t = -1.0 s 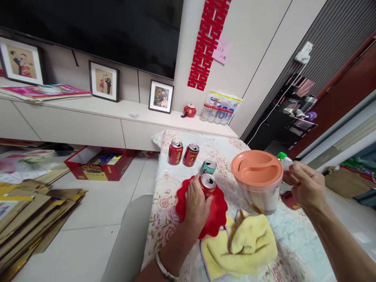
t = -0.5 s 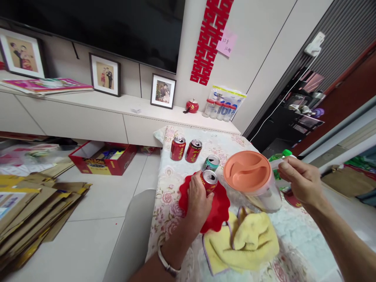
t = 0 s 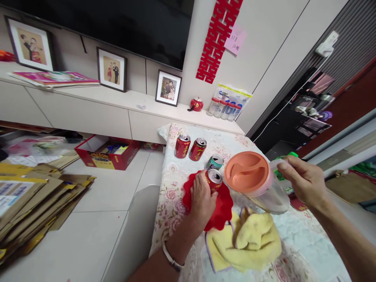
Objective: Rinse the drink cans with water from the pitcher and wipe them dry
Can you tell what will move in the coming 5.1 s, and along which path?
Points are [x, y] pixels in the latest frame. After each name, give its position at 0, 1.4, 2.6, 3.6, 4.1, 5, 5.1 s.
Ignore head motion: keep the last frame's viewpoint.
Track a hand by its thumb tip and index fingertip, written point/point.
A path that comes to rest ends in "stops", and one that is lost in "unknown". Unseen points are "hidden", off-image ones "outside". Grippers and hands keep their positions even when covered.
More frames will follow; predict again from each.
right hand: [277, 163]/[285, 176] [269, 159]/[281, 171] [266, 158]/[281, 169] stops

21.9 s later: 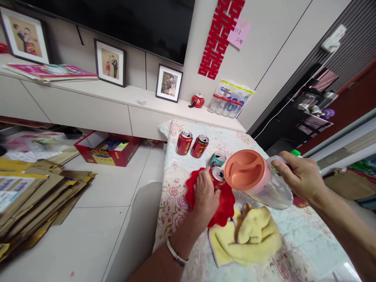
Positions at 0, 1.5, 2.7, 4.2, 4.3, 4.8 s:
clear pitcher with orange lid: [257, 179] hidden [264, 163] stops
red drink can: [216, 178] [214, 180] [213, 181] [222, 188] [222, 188] [224, 191]
yellow cloth: [247, 235] [247, 235] [247, 235] [244, 218] [244, 219] [249, 230]
left hand: [214, 191]/[211, 169] [214, 188]/[209, 168] [215, 188]/[208, 168] [220, 199]/[221, 177] stops

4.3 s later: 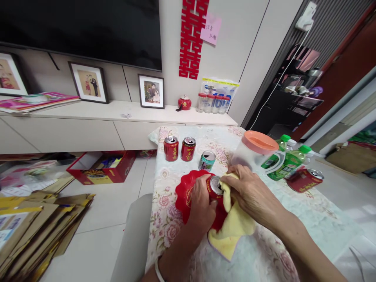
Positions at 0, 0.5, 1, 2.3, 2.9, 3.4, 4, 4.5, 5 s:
red drink can: [213, 189] [216, 191] [215, 190] hidden [231, 175] [226, 181] [222, 179] [226, 181] [222, 179]
yellow cloth: [234, 219] [238, 231] [232, 223] [234, 215] [238, 208] [242, 209] [233, 215] [238, 214] [232, 218]
right hand: [233, 185]/[227, 190] [240, 195]/[226, 200] [235, 196]/[220, 193] [231, 177]/[223, 166] [239, 173]/[234, 163] [243, 180]/[240, 165] [233, 178]/[225, 169] [241, 178]/[237, 165] [230, 181]/[220, 174]

